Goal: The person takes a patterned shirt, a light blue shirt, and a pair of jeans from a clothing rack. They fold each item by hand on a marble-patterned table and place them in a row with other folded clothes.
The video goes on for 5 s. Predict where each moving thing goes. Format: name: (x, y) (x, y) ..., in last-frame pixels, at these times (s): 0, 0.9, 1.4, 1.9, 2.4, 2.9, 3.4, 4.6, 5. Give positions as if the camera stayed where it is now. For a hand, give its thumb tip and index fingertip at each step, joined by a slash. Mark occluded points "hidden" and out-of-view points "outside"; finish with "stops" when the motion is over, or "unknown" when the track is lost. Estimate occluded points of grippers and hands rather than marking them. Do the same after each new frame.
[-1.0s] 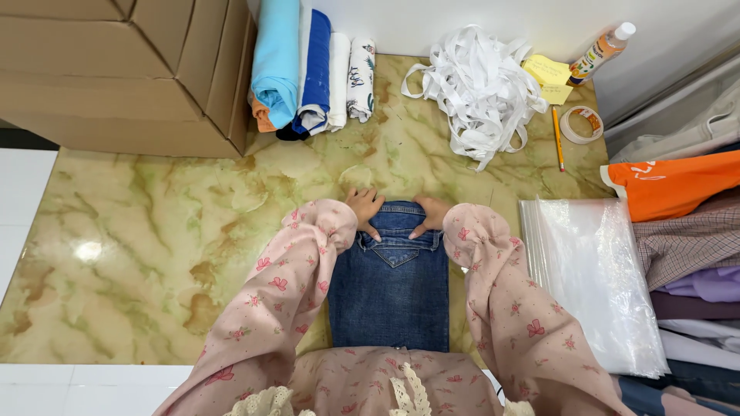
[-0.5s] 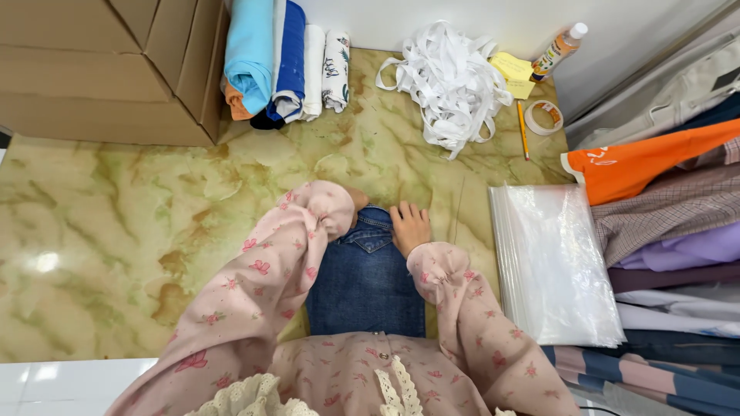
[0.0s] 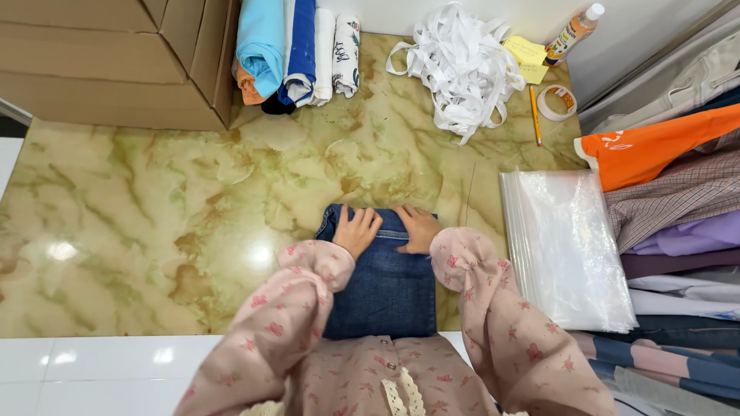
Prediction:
blue denim jeans: (380, 272) (377, 275) (374, 265) (377, 259) (380, 252) (379, 255) (382, 248) (389, 216) (388, 208)
left hand: (373, 217)/(373, 215) (362, 245)/(343, 227) (365, 233)/(375, 197) (369, 214)/(362, 203) (369, 205)/(372, 200) (360, 241)/(377, 208) (368, 208)/(375, 200) (390, 181)/(394, 176) (380, 192)/(398, 177)
right hand: (394, 252)/(390, 208) (401, 253)/(392, 203) (393, 241)/(392, 198) (402, 219)/(396, 192) (394, 240)/(389, 199) (396, 244)/(388, 204) (388, 233)/(387, 191) (398, 209)/(398, 175) (402, 211)/(408, 169)

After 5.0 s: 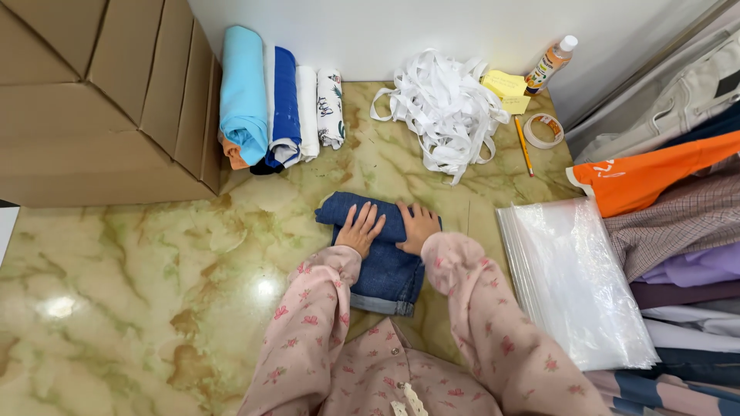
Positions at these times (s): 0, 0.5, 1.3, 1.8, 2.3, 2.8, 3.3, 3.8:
blue denim jeans: (380, 245) (372, 244) (366, 240) (366, 253) (359, 218) (371, 176) (362, 127) (356, 105)
left hand: (371, 229)/(386, 213) (374, 259)/(377, 231) (357, 234)/(365, 219) (349, 262)/(366, 242) (349, 224)/(326, 215) (378, 183)/(354, 190) (353, 174)/(341, 167) (358, 176)/(340, 156)
right hand: (395, 246)/(396, 202) (385, 245)/(392, 208) (380, 263)/(377, 222) (368, 266)/(378, 246) (350, 238)/(380, 229) (373, 219)/(383, 188) (376, 182)/(360, 146) (372, 154)/(356, 120)

